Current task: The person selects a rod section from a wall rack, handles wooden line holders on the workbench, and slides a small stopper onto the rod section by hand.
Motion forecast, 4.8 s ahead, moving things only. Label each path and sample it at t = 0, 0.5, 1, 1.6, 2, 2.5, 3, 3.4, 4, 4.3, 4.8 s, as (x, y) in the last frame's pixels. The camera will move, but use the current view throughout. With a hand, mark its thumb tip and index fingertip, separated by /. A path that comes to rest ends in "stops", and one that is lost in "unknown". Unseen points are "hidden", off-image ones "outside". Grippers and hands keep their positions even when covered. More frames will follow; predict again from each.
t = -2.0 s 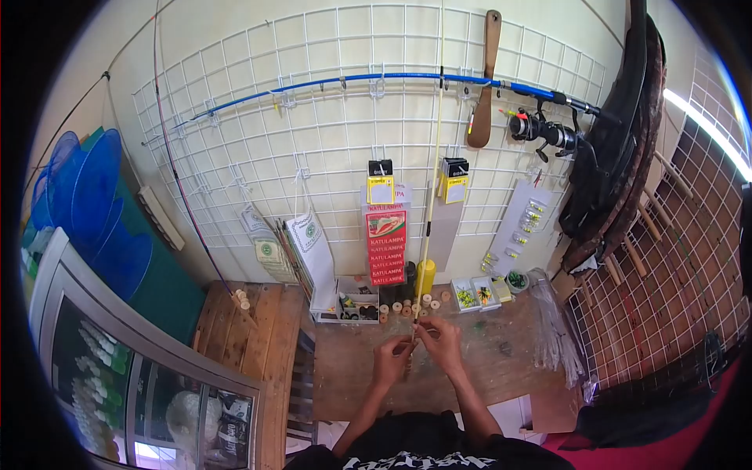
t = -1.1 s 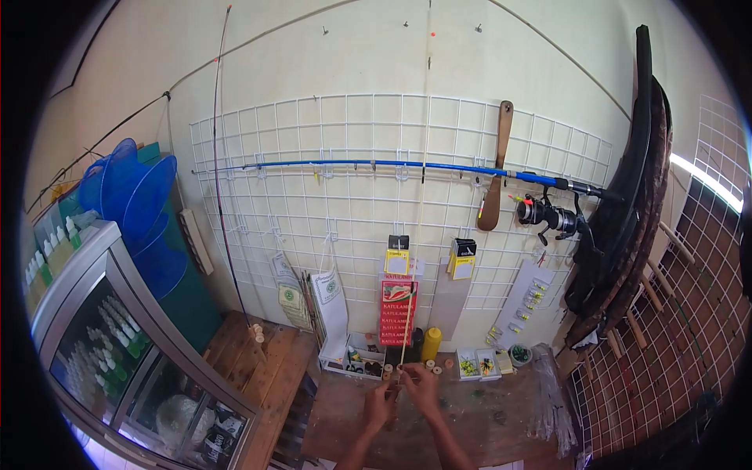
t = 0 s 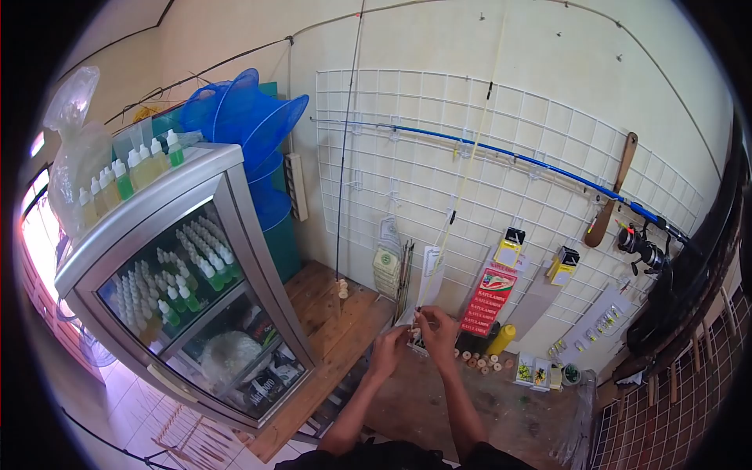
pale yellow fishing rod: (470, 159) (410, 171) (380, 172) (372, 157) (366, 151) (359, 147) (360, 145) (361, 143) (353, 173) (347, 215) (347, 215)
left hand: (406, 334)/(409, 326) (365, 294)/(367, 286) (352, 281)/(353, 273) (344, 276)/(345, 272) (342, 268)/(344, 265) (346, 270)/(347, 267) (346, 270)/(347, 266) (349, 270)/(347, 263) (344, 271)/(342, 262) (337, 268)/(335, 263) (373, 312)/(371, 314)
right hand: (420, 314)/(422, 312) (377, 270)/(380, 268) (357, 257)/(361, 255) (346, 253)/(350, 253) (346, 248)/(349, 247) (348, 249)/(351, 247) (348, 248)/(351, 246) (349, 248)/(352, 245) (353, 255)/(355, 248) (362, 265)/(364, 260) (394, 358)/(395, 354)

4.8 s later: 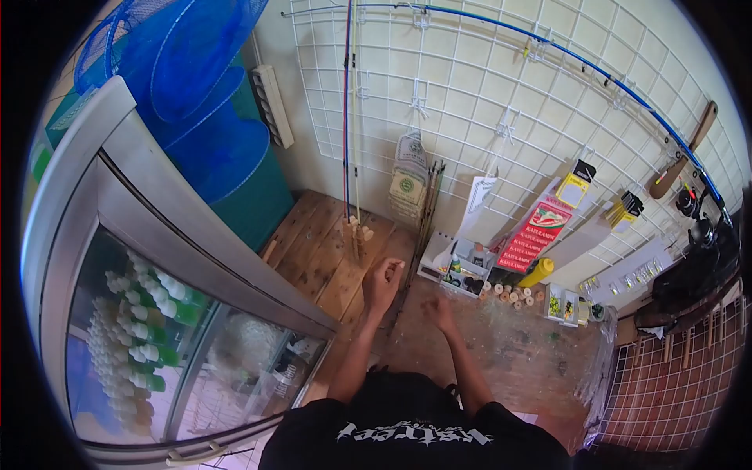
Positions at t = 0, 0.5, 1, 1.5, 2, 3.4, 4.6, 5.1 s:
left hand: (402, 263)/(399, 263) (426, 353)/(425, 344) (426, 330)/(427, 320) (439, 183)/(435, 179) (440, 169)/(436, 168) (449, 164)/(444, 166) (451, 152)/(445, 153) (452, 157)/(447, 155)
right hand: (424, 304)/(424, 298) (446, 363)/(451, 356) (453, 373)/(459, 368) (458, 362)/(461, 362) (460, 363)/(462, 362) (463, 359)/(464, 363) stops

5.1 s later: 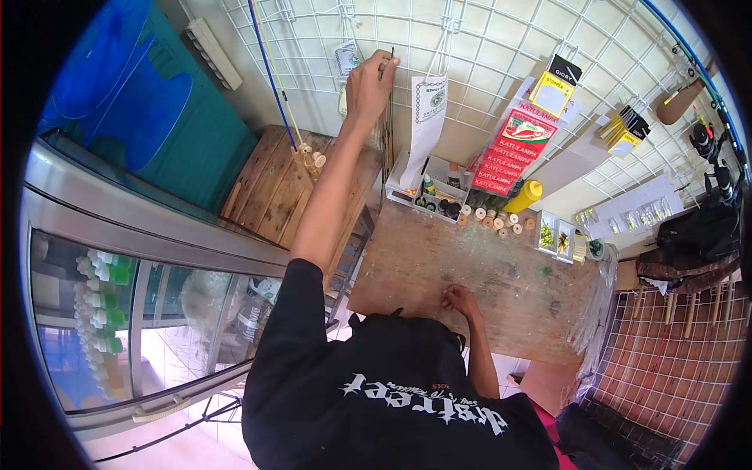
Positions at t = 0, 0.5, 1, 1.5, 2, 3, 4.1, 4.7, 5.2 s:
green fishing rod with wooden handle: (391, 127) (390, 141) hidden hidden hidden hidden (388, 137) (386, 138) (377, 157)
left hand: (396, 62)/(391, 62) (396, 82)/(391, 82) (398, 95)/(381, 78) (379, 154)/(377, 148) (386, 151)/(382, 150) (383, 149)/(381, 150) (381, 157)/(379, 149) (379, 158)/(379, 152) (369, 197)/(365, 189)
right hand: (444, 290)/(443, 296) (444, 290)/(443, 296) (445, 291)/(443, 296) (445, 291)/(444, 297) (444, 290)/(443, 296) (439, 282)/(440, 283) (386, 153)/(388, 134) (383, 157)/(386, 139) (371, 168)/(372, 165)

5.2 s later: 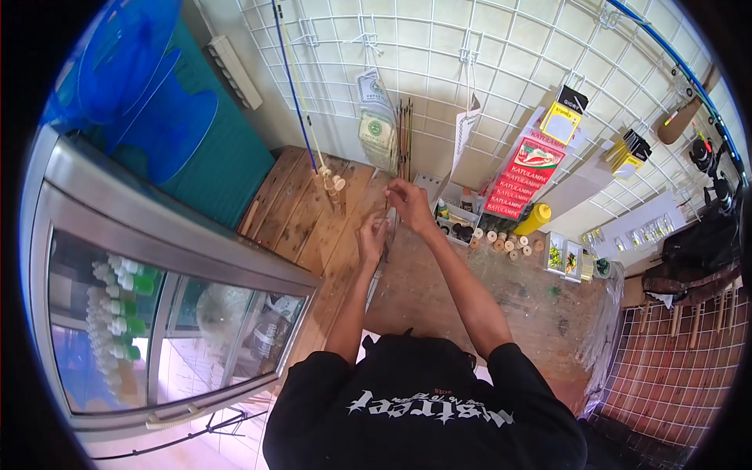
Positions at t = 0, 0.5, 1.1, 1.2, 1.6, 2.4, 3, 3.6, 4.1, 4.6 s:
green fishing rod with wooden handle: (395, 182) (399, 206) (428, 196) (439, 197) (459, 187) (507, 235) (586, 204) (604, 167) (591, 183) (585, 198)
left hand: (386, 221)/(383, 213) (390, 241)/(388, 236) (389, 271)/(388, 262) (386, 273)/(386, 264) (400, 272)/(402, 258) (455, 285)/(450, 259) (501, 322)/(499, 310) (509, 288)/(510, 278) (516, 288)/(517, 272) (492, 277)/(493, 269)
right hand: (390, 193)/(390, 190) (402, 186)/(400, 183) (472, 158)/(464, 145) (499, 154)/(488, 138) (455, 232)/(453, 207) (456, 297)/(454, 282) (565, 273)/(568, 252) (568, 240)/(574, 223) (538, 250)/(553, 230) (507, 291)/(519, 278)

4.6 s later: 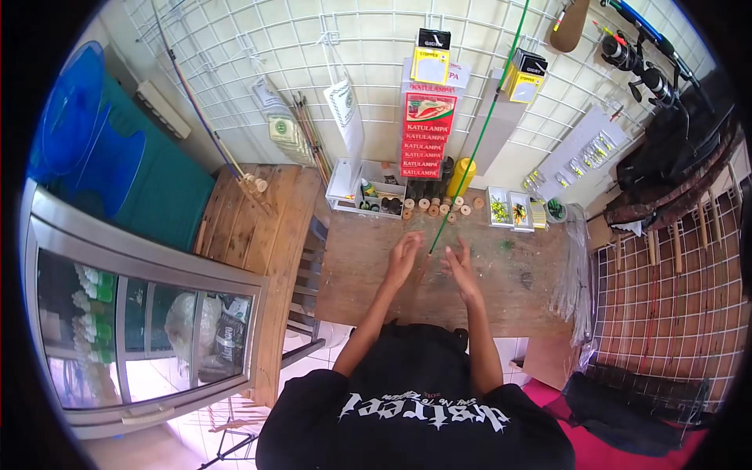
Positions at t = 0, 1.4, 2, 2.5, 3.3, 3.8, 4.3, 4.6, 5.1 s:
small wooden line spool: (451, 216) (457, 217) (466, 230) (455, 255) (449, 249) (449, 257) (452, 264) (451, 265) (445, 284)
left hand: (420, 240)/(422, 233) (407, 274)/(405, 247) (400, 231)/(396, 222) (453, 264)/(453, 242) (448, 263)/(444, 241) (448, 268)/(449, 248) (449, 272)/(451, 255) (447, 274)/(448, 257) (440, 291)/(449, 277)
right hand: (443, 252)/(457, 238) (454, 206)/(459, 197) (467, 237)/(470, 224) (460, 267)/(465, 247) (459, 261)/(466, 250) (458, 267)/(466, 256) (461, 273)/(469, 267) (464, 273)/(468, 264) (459, 281)/(454, 283)

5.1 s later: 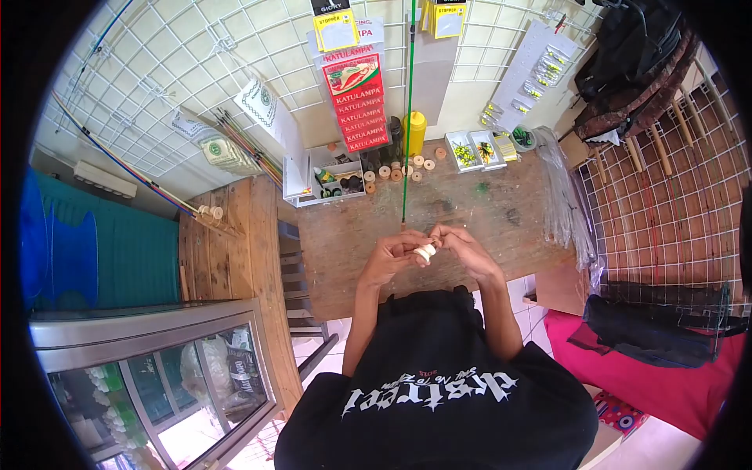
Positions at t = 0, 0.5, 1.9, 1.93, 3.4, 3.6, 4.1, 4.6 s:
small wooden line spool: (425, 251) (421, 239) (410, 235) (409, 237) (410, 263) (400, 251) (387, 256) (370, 246)
left hand: (422, 260)/(428, 243) (422, 249)/(424, 236) (402, 236)/(412, 222) (404, 238)/(414, 224) (414, 267)/(412, 264) (400, 248)/(402, 244) (383, 255)/(387, 249) (358, 244)/(364, 239)
right hand: (440, 244)/(435, 248) (426, 232)/(428, 242) (434, 241)/(442, 239) (435, 238)/(442, 236) (423, 248)/(419, 247) (431, 239)/(427, 239) (460, 217)/(456, 216) (477, 210)/(475, 208)

